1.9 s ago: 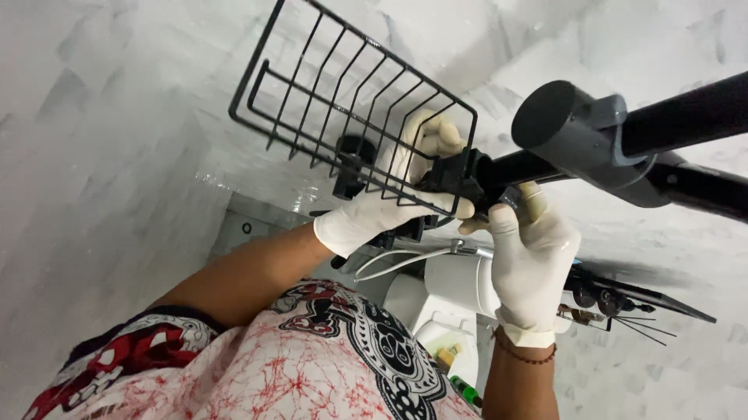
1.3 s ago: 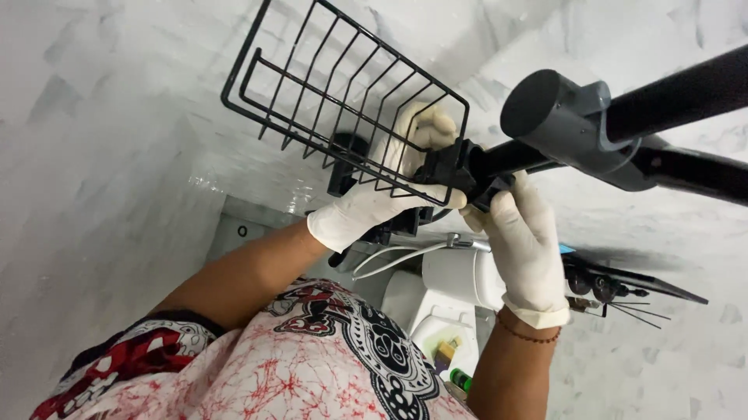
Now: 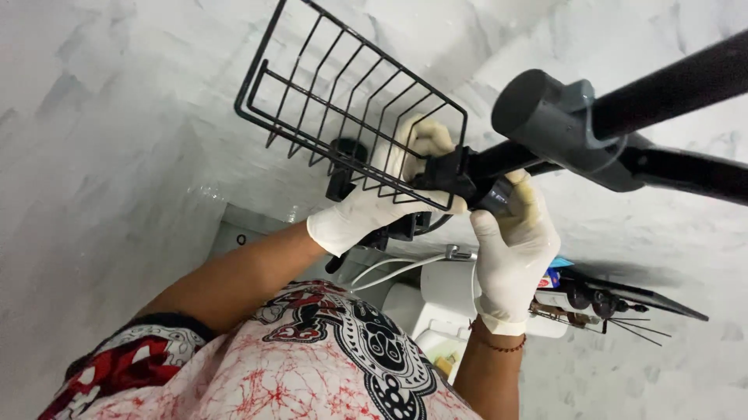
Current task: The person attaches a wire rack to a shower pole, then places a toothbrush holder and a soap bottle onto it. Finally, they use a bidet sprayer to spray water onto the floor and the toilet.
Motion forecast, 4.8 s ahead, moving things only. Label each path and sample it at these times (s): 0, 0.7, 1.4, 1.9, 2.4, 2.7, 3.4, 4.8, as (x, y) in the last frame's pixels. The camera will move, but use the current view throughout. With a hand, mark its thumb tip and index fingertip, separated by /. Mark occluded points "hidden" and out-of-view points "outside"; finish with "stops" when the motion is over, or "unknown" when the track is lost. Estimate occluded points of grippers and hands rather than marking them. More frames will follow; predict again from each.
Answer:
black wire rack: (354, 103) (354, 112) (351, 119) (344, 113) (344, 116) (343, 112) (347, 112) (348, 90)
left hand: (453, 208)/(445, 143) (458, 211)/(475, 149) (439, 183)/(453, 135) (389, 184)/(400, 151) (382, 184)/(391, 151) (451, 191)/(464, 141) (463, 207)/(472, 159) (386, 182)/(374, 44)
right hand: (470, 213)/(506, 168) (461, 211)/(510, 171) (475, 193)/(490, 174) (497, 190)/(489, 169) (486, 196)/(504, 156) (472, 197)/(495, 156) (500, 186)/(481, 167) (457, 204)/(479, 162)

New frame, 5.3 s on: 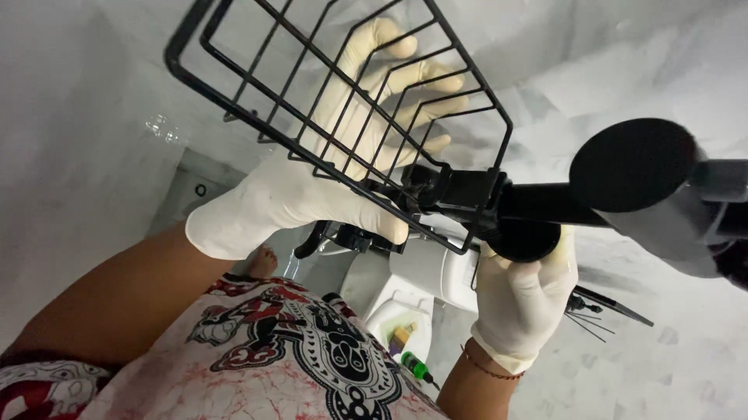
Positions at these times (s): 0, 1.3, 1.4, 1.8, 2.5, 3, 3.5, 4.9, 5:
black wire rack: (348, 105) (344, 107) (343, 98) (352, 85) (355, 91) (356, 90) (360, 82) (368, 88) (368, 85)
black round clamp knob: (525, 237) (512, 239) (511, 232) (508, 224) (505, 236) (510, 228) (499, 221) (508, 231) (510, 229)
left hand: (392, 238)/(403, 182) (393, 237)/(405, 36) (391, 242)/(399, 55) (404, 232)/(402, 25) (381, 230)/(406, 29) (392, 234)/(407, 36) (408, 224)/(412, 25) (402, 232)/(413, 36) (408, 227)/(409, 29)
right hand: (530, 262)/(530, 209) (514, 235)/(512, 203) (541, 237)/(523, 197) (477, 214)/(519, 192) (527, 250)/(514, 196) (536, 239)/(525, 189) (495, 223)/(517, 183) (461, 227)/(536, 211) (461, 233)/(540, 216)

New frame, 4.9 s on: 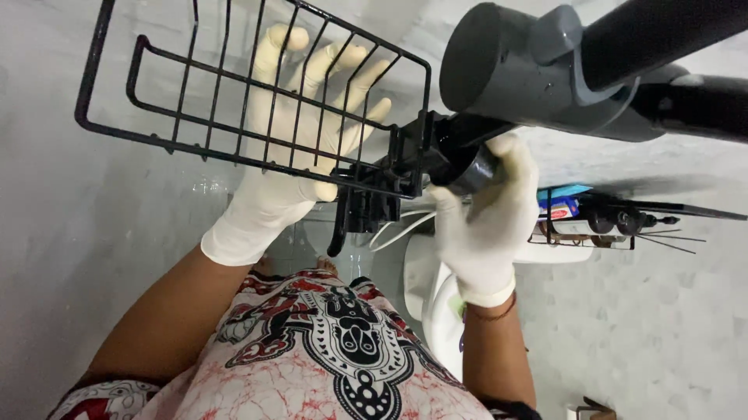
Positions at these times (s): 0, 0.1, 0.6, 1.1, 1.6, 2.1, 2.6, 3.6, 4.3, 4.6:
black wire rack: (259, 91) (258, 89) (257, 97) (262, 98) (274, 94) (264, 93) (268, 88) (270, 95) (277, 96) (280, 99)
black round clamp knob: (470, 170) (469, 168) (469, 166) (467, 163) (458, 166) (455, 159) (447, 162) (449, 160) (447, 164) (450, 158)
left hand: (330, 202)/(297, 28) (327, 196)/(294, 23) (328, 198)/(287, 28) (327, 195)/(284, 23) (333, 189)/(294, 44) (323, 197)/(278, 44) (328, 190)/(292, 36) (330, 198)/(284, 60) (296, 185)/(259, 56) (286, 190)/(265, 41)
right hand: (427, 181)/(489, 142) (424, 187)/(493, 145) (436, 193)/(473, 122) (442, 176)/(466, 115) (497, 124)/(440, 154) (489, 129)/(452, 125) (487, 136)/(487, 81) (461, 150)/(469, 98) (484, 133)/(451, 113) (496, 116)/(456, 122)

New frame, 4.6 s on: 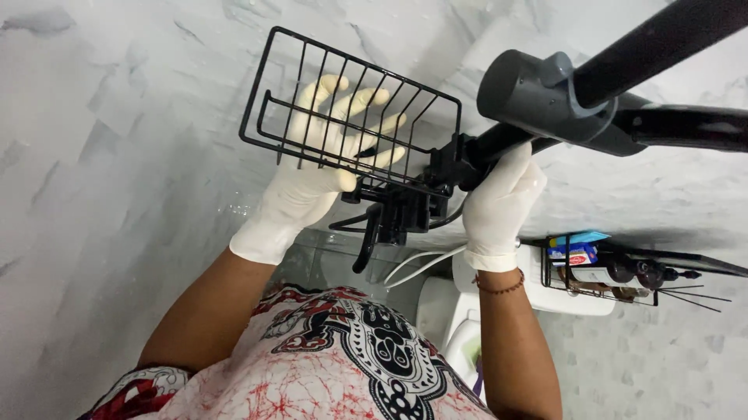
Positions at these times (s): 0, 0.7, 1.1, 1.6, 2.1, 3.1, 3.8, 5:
black wire rack: (353, 114) (361, 122) (356, 114) (355, 113) (353, 113) (362, 116) (356, 118) (350, 147)
black round clamp knob: (477, 175) (488, 178) (480, 174) (478, 173) (498, 175) (479, 170) (486, 176) (486, 176)
black handheld shower head: (699, 128) (699, 128) (699, 128) (699, 128) (699, 128) (699, 128) (699, 128) (623, 299)
left hand: (352, 178)/(344, 75) (332, 191)/(318, 193) (332, 178)/(313, 64) (324, 177)/(313, 62) (317, 143)/(283, 58) (312, 137)/(299, 64) (276, 124)/(285, 55) (339, 322)/(343, 280)
right hand: (516, 142)/(483, 149) (490, 153)/(508, 130) (516, 142)/(481, 134) (518, 139)/(481, 149) (547, 197)/(505, 175) (522, 144)/(484, 146) (576, 180)/(532, 174) (642, 272)/(603, 239)

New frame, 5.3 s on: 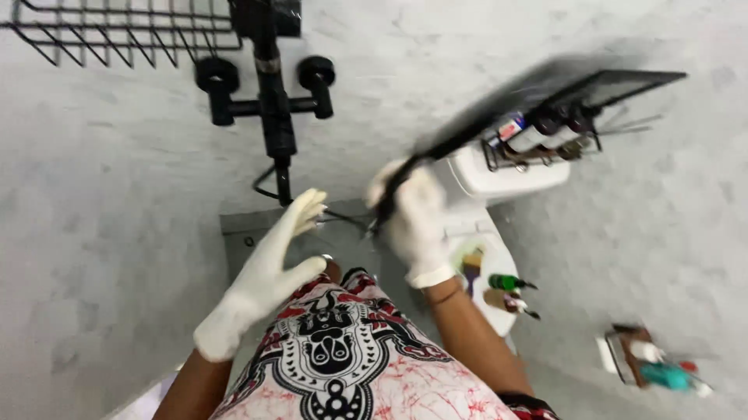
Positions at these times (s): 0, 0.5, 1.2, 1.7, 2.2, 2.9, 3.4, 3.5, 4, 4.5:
black handheld shower head: (467, 126) (381, 185) (329, 219) (370, 185) (393, 153) (386, 174) (387, 182) (388, 179) (383, 179) (388, 156)
chrome bidet sprayer: (441, 139) (441, 139) (442, 142) (432, 142) (376, 241) (389, 218) (392, 204) (389, 207) (397, 209) (378, 241)
left hand: (322, 263)/(314, 189) (345, 249)/(353, 248) (315, 283)/(326, 281) (342, 235)/(361, 244) (376, 196)/(383, 205) (362, 210)/(366, 222) (352, 213)/(361, 232) (352, 210)/(363, 228) (367, 230)/(363, 223) (377, 214)/(374, 211)
right hand: (408, 184)/(390, 178) (377, 233)/(376, 227) (432, 132)/(444, 134) (425, 151)/(431, 135) (382, 253)/(381, 243) (389, 234)/(398, 232) (395, 215)/(400, 213) (393, 220)/(399, 216) (400, 221)/(407, 222) (383, 257)/(392, 251)

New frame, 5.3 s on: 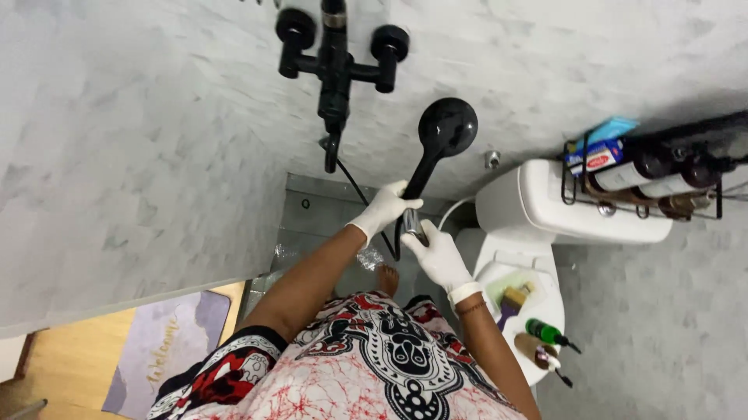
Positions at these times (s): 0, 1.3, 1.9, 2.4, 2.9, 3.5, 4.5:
black handheld shower head: (443, 138) (283, 217) (236, 231) (237, 241) (223, 247) (226, 266) (227, 242)
chrome bidet sprayer: (411, 223) (340, 121) (352, 95) (343, 41) (330, 134) (310, 164) (369, 131)
left hand: (420, 202)/(417, 197) (286, 256)/(274, 246) (267, 267)/(262, 263) (263, 277)/(253, 278) (257, 284)/(249, 287) (262, 296)/(257, 290) (261, 277)/(257, 270)
right hand: (403, 236)/(415, 237) (324, 155)/(345, 130) (319, 138)/(358, 106) (308, 94)/(341, 63) (322, 162)/(340, 162) (301, 188)/(318, 177) (356, 152)/(369, 152)

